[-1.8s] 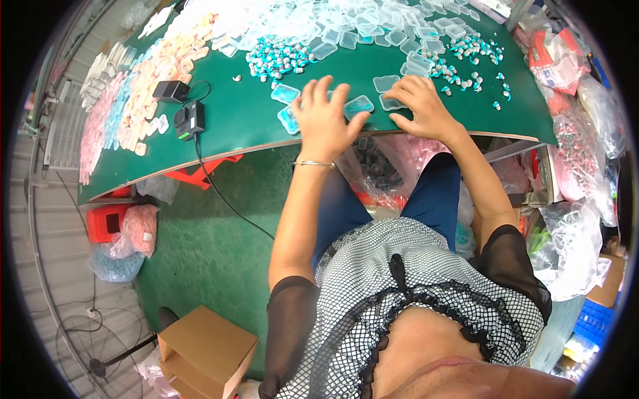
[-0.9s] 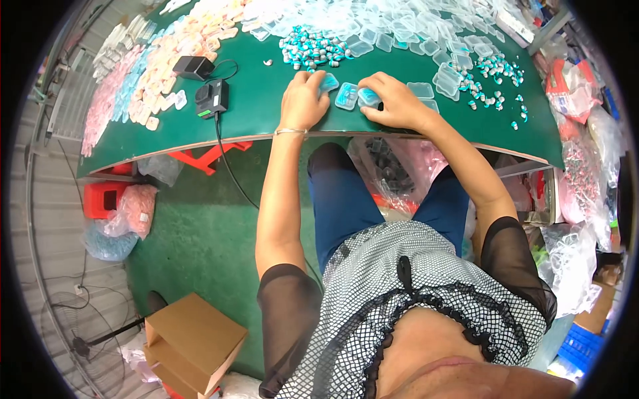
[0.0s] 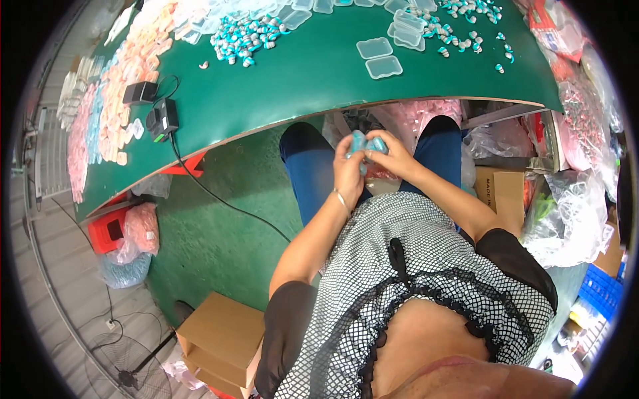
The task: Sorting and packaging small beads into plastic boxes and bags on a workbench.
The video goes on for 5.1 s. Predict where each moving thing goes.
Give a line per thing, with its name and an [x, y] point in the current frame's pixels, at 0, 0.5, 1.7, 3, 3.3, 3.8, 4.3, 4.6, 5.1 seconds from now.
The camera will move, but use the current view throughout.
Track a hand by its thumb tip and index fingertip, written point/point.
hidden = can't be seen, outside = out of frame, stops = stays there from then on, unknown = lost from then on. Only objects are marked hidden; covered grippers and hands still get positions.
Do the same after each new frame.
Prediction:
clear hinged plastic box: [379, 58] [379, 58] [379, 58] [370, 61] [363, 65] [370, 67] [367, 69] [366, 70] [373, 68]
small teal cord: hidden hidden hidden [350, 5] [349, 23] [350, 26] [367, 72] [366, 75] [373, 71]
left hand: [365, 149]/[358, 135] [383, 142]/[381, 143] [280, 54]/[274, 52] [370, 86]/[359, 66] [369, 88]/[358, 67] [370, 89]/[362, 68] [370, 91]/[360, 70] [370, 90]/[361, 70] [371, 91]/[361, 64]
right hand: [368, 151]/[367, 138] [381, 149]/[383, 143] [426, 64]/[425, 56] [359, 8]/[359, 6] [367, 26]/[368, 26] [367, 31]/[367, 26] [380, 72]/[377, 65] [381, 75]/[375, 67] [380, 55]/[375, 44]

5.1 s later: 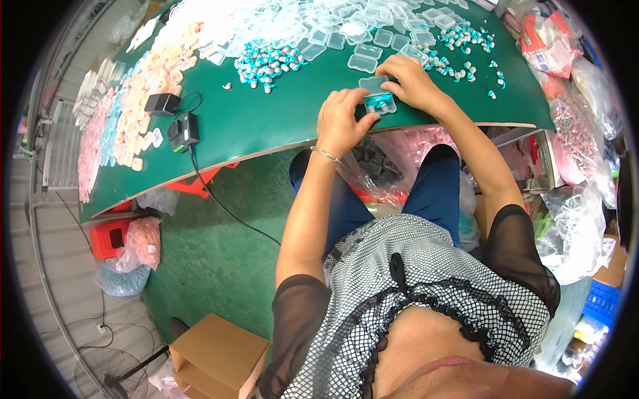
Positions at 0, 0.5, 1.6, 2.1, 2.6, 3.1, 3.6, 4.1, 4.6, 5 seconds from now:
clear hinged plastic box: [377, 96] [381, 103] [380, 113] [390, 168] hidden hidden hidden hidden hidden hidden
clear hinged plastic box: [408, 64] [408, 64] [387, 74] [384, 92] [375, 92] [370, 94] [373, 93] [373, 93] [368, 88] [375, 92]
left hand: [375, 117]/[367, 92] [375, 111]/[370, 95] [379, 126]/[374, 103] [389, 172]/[387, 157] [394, 177]/[395, 167] [290, 67]/[284, 64] [315, 78]/[313, 74] [340, 91]/[335, 82] [372, 107]/[368, 94] [380, 114]/[369, 93]
right hand: [384, 84]/[380, 75] [391, 111]/[385, 94] [398, 90]/[401, 85] [401, 90]/[398, 87] [378, 112]/[388, 101] [389, 91]/[394, 85] [427, 71]/[425, 64] [431, 71]/[426, 65] [383, 94]/[379, 89] [384, 35]/[378, 29]

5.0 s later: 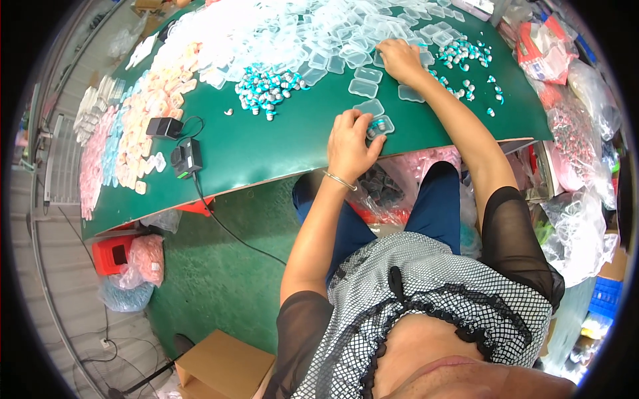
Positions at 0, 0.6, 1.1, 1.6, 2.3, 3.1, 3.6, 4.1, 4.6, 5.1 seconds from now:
clear hinged plastic box: [374, 118] [375, 120] [374, 120] [374, 120] [378, 120] [381, 128] [380, 131] [378, 135] [381, 137] [381, 144]
small teal cord: hidden hidden [387, 57] [374, 126] [379, 125] [379, 129] [377, 129] hidden hidden hidden
left hand: [380, 139]/[369, 118] [381, 139]/[371, 118] [377, 140]/[369, 114] [378, 142]/[369, 116] [379, 141]/[370, 116] [383, 141]/[372, 115] [383, 140]/[375, 115] [381, 144]/[378, 123] [377, 150]/[375, 130] [379, 149]/[373, 139]
right hand: [380, 55]/[374, 49] [380, 54]/[374, 52] [402, 59]/[399, 56] [389, 125]/[384, 118] [382, 107]/[375, 97] [393, 124]/[385, 112] [391, 127]/[385, 112] [395, 136]/[389, 126] [396, 144]/[390, 133] [390, 148]/[387, 136]

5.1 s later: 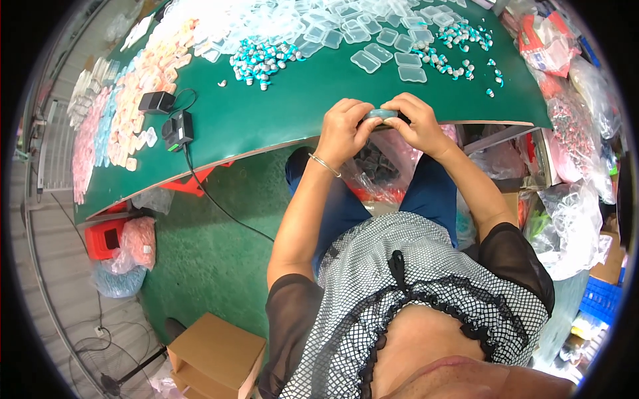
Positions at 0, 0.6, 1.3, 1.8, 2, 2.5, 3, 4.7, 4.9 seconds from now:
clear plastic bag: hidden hidden hidden hidden hidden [436, 245] [435, 243] [468, 233] [490, 235]
left hand: [379, 120]/[372, 109] [369, 178]/[368, 155] [385, 162]/[383, 153] [386, 165]/[391, 154] [402, 131]/[413, 120] [474, 128]/[487, 112] [487, 116]/[499, 99] [488, 157]/[508, 146] [457, 237]/[480, 215]
right hand: [390, 120]/[387, 107] [385, 170]/[384, 161] [400, 159]/[397, 157] [438, 185]/[435, 181] [455, 216]/[455, 212] [400, 279]/[401, 274] [423, 255]/[432, 253] [500, 225]/[499, 226] [524, 242]/[522, 241]

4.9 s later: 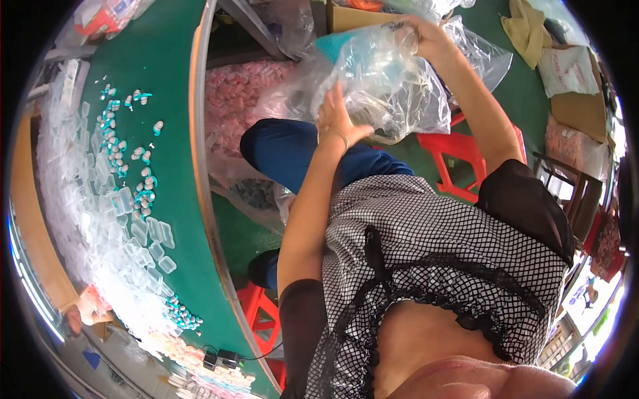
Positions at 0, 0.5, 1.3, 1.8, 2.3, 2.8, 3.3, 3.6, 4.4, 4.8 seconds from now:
clear plastic bag: [371, 80] [406, 61] [460, 117] [478, 110] [430, 77] [363, 77] [284, 103] [278, 98] [370, 111] hidden
bunch of teal cords: hidden hidden hidden hidden hidden hidden [346, 71] [349, 63] [93, 250] [103, 265]
left hand: [363, 127]/[341, 87] outside [470, 61]/[459, 97] [513, 138]/[497, 170] [379, 51]/[395, 89] [276, 68]/[293, 77] [211, 124]/[230, 100] [206, 128]/[219, 104] [381, 98]/[380, 99] [276, 183]/[272, 173]
right hand: [398, 17]/[396, 20] outside [406, 172]/[398, 159] [309, 87]/[282, 80] [297, 71]/[267, 64] [328, 64]/[300, 49] [348, 74]/[321, 52] [349, 76]/[322, 60] [92, 215]/[85, 215] [103, 240]/[92, 233]

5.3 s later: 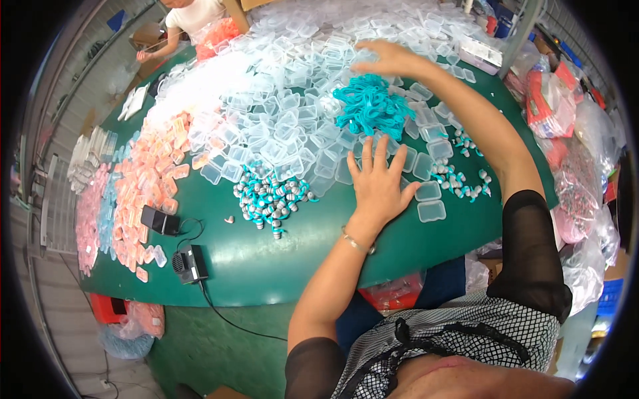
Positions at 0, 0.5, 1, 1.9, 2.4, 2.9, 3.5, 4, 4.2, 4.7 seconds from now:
clear hinged plastic box: hidden hidden hidden [337, 212] [347, 208] [356, 222] [364, 231] [381, 230] stops
left hand: [416, 184]/[404, 148] [418, 183]/[404, 152] [419, 195]/[411, 164] [307, 218]/[301, 207] [346, 230]/[338, 221] [347, 237]/[336, 219] [269, 183]/[245, 171] [271, 169]/[253, 164] [267, 169]/[244, 160] [277, 174]/[265, 157]
right hand: [355, 74]/[354, 43] [355, 66]/[358, 52] [366, 91]/[365, 79] [409, 207]/[404, 194] [371, 225]/[366, 207] [370, 230]/[369, 216] [368, 227]/[363, 217] [256, 145]/[262, 131] [247, 149]/[252, 128] [269, 155]/[269, 142]

